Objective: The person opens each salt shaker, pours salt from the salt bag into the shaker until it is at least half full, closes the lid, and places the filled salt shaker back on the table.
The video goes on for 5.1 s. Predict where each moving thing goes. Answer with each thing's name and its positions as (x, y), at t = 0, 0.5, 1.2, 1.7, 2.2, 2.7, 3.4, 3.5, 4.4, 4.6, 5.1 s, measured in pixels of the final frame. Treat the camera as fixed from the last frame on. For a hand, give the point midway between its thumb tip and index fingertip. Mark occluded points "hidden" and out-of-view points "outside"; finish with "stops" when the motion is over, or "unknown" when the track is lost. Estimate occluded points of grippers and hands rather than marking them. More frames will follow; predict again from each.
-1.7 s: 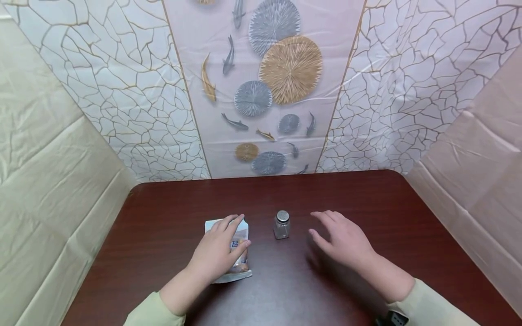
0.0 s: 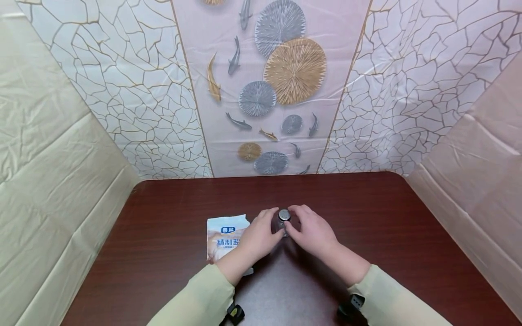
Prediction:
left hand: (286, 217) (289, 218) (288, 220) (289, 222) stops

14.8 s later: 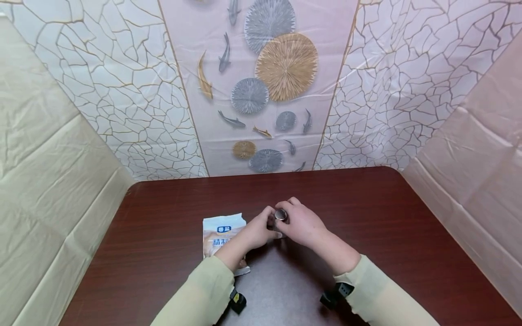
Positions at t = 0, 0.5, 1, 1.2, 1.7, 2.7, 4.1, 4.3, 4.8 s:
round metal shaker lid: (281, 215) (281, 214) (280, 215) (280, 214) (284, 209) (300, 214) (304, 218) stops
right hand: (281, 214) (281, 215) (281, 216) (281, 214) (285, 210) (301, 213) (306, 217) stops

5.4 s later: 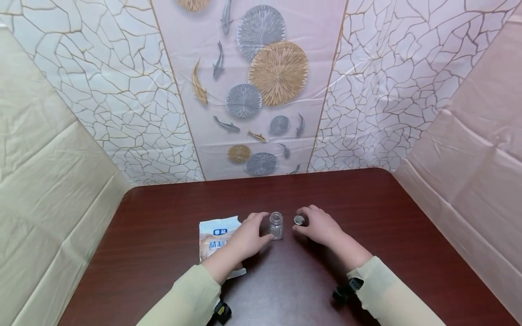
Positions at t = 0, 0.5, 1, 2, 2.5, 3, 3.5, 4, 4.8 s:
left hand: (275, 223) (259, 227) (241, 230) (218, 237) (211, 243) (213, 245) (215, 245) (217, 246) (218, 250)
right hand: (300, 219) (301, 222) (296, 216) (275, 217) (253, 225) (238, 230) (235, 227) (233, 225) (232, 219)

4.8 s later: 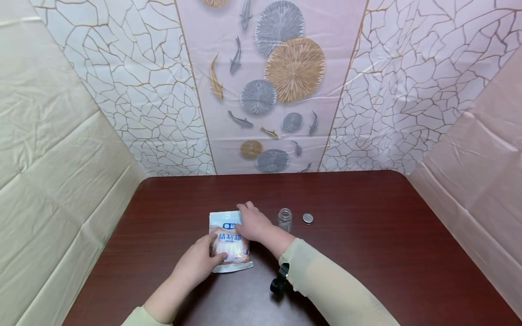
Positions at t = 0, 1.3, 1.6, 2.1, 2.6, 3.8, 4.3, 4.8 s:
white and blue salt bag: (230, 241) (230, 241) (230, 240) (233, 238) (237, 236) (240, 231) (239, 229) (238, 226)
left hand: (228, 243) (221, 237) (222, 237) (228, 242) (236, 245) (242, 240) stops
right hand: (242, 213) (244, 212) (244, 211) (247, 209) (252, 209) (251, 209) (250, 206) (250, 202)

